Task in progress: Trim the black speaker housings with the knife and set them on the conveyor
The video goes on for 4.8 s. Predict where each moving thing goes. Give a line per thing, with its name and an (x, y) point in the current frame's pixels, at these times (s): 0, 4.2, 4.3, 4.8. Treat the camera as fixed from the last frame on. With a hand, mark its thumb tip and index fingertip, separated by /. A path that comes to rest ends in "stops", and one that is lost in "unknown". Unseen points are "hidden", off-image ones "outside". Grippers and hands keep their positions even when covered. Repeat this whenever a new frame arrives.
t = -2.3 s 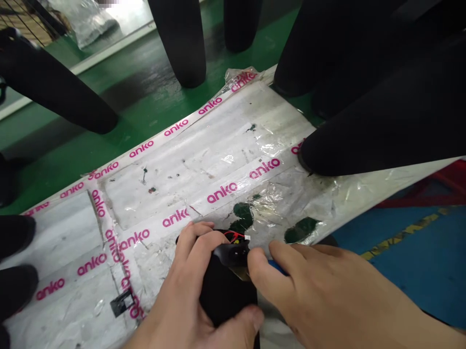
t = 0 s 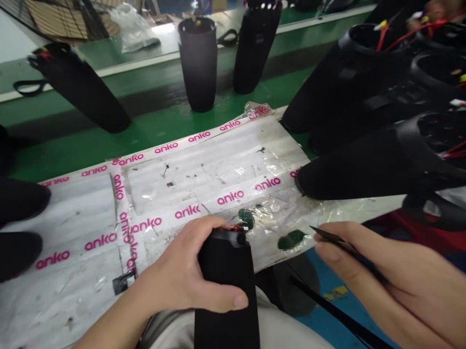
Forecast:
black speaker housing: (226, 289) (204, 293) (208, 293) (207, 284)
blue utility knife: (348, 249) (251, 282) (256, 279) (250, 261)
left hand: (248, 299)/(231, 227) (213, 292)/(199, 232) (212, 288)/(199, 230) (207, 287)/(205, 226)
right hand: (296, 255)/(287, 247) (264, 292)/(234, 275) (260, 282)/(233, 266) (256, 262)/(233, 254)

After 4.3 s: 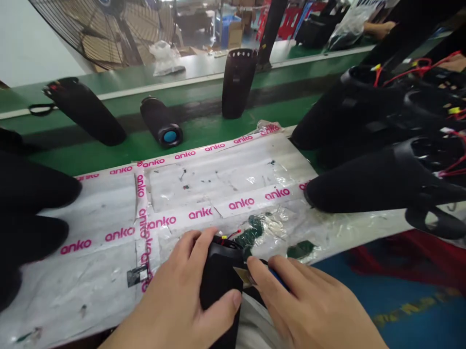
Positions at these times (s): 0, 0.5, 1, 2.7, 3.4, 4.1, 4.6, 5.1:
black speaker housing: (221, 289) (221, 279) (220, 273) (230, 296) (242, 285) (253, 270) (257, 272) (240, 267)
blue utility knife: (270, 275) (263, 261) (261, 263) (293, 278) (276, 283) (282, 275) (281, 272) (280, 268)
left hand: (225, 284)/(213, 229) (219, 283)/(220, 225) (220, 281)/(221, 224) (244, 287)/(243, 230) (256, 297)/(257, 252) (249, 275)/(265, 243) (258, 279)/(268, 249) (242, 277)/(256, 226)
right hand: (274, 279)/(247, 262) (269, 263)/(247, 253) (259, 267)/(242, 251) (304, 281)/(277, 270) (296, 275)/(268, 263) (311, 281)/(276, 254) unknown

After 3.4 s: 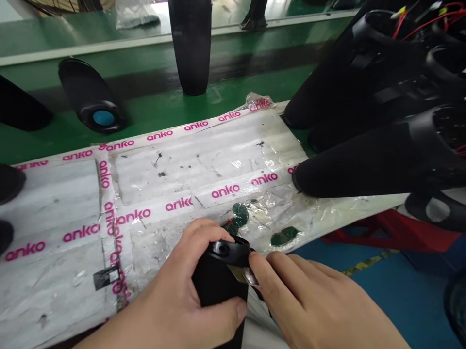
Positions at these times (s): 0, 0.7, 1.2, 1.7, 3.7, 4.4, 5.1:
black speaker housing: (219, 289) (233, 267) (237, 271) (218, 268) (222, 260) (217, 289) (192, 297)
blue utility knife: (256, 282) (264, 269) (263, 267) (262, 264) (255, 257) (355, 266) (248, 279)
left hand: (234, 299)/(237, 251) (229, 270)/(247, 238) (239, 275)/(250, 244) (219, 278)/(238, 220) (230, 283)/(238, 238) (233, 274)/(234, 235) (199, 296)/(213, 242)
right hand: (278, 273)/(250, 259) (293, 273)/(259, 248) unknown

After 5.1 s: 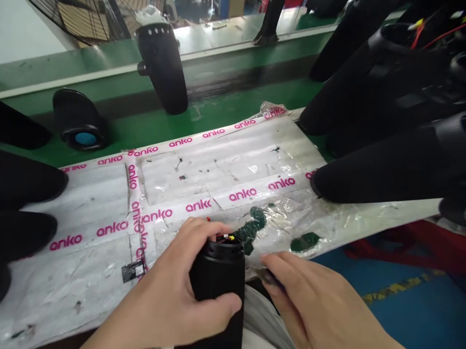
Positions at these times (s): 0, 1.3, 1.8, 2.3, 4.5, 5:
black speaker housing: (218, 291) (216, 275) (215, 290) (238, 298) (243, 277) (251, 279)
blue utility knife: (272, 278) (252, 259) (268, 273) (290, 292) (291, 269) (284, 267)
left hand: (223, 292)/(237, 239) (216, 293)/(225, 252) (227, 279)/(220, 256) (270, 325)/(243, 245) (260, 296)/(245, 255) (284, 305)/(263, 253)
right hand: (276, 278)/(259, 264) (275, 284)/(247, 269) unknown

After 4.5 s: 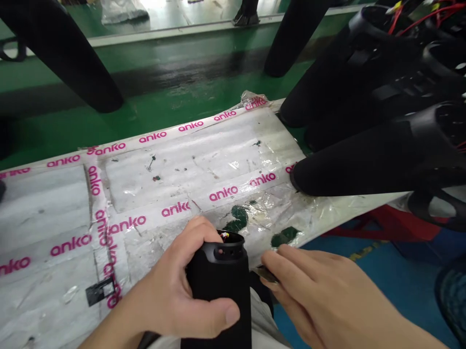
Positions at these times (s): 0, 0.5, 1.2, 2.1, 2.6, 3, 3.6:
black speaker housing: (220, 291) (229, 292) (239, 293) (238, 283) (237, 281) (243, 293) (267, 301)
blue utility knife: (269, 275) (262, 274) (269, 280) (273, 266) (275, 259) (289, 276) (311, 301)
left hand: (238, 309)/(222, 266) (262, 316)/(242, 261) (243, 309)/(238, 275) (248, 299)/(238, 258) (250, 283)/(237, 250) (229, 285)/(220, 240) (273, 312)/(252, 240)
right hand: (272, 265)/(260, 268) (271, 266)/(254, 259) (278, 281)/(262, 269) unknown

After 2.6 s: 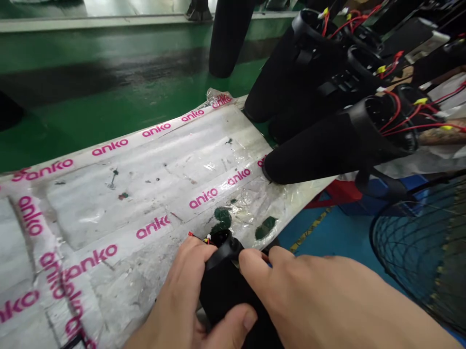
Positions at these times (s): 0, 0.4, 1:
black speaker housing: (232, 294) (239, 304) (263, 303)
blue utility knife: (264, 259) (278, 271) (299, 288)
left hand: (244, 292)/(226, 259) (224, 300)/(208, 252) (270, 314)/(240, 246)

